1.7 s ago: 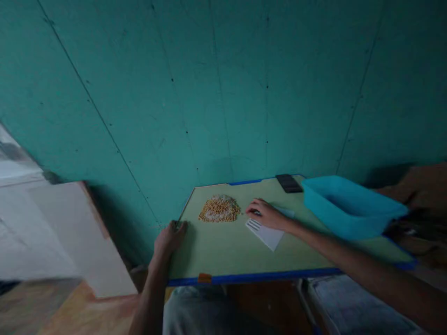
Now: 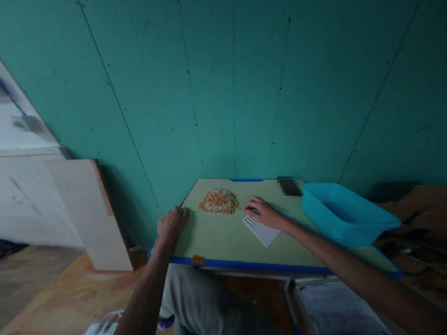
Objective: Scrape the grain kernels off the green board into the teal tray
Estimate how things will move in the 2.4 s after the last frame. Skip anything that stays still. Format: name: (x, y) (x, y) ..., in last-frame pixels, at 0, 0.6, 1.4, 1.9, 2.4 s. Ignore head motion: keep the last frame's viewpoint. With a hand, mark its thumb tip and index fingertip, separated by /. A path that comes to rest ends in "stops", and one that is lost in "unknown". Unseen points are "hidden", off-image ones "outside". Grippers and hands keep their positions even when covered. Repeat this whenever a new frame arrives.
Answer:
right hand: (247, 211)/(245, 213) (247, 212)/(245, 215) (250, 214)/(247, 213) (249, 223)/(243, 218) unknown

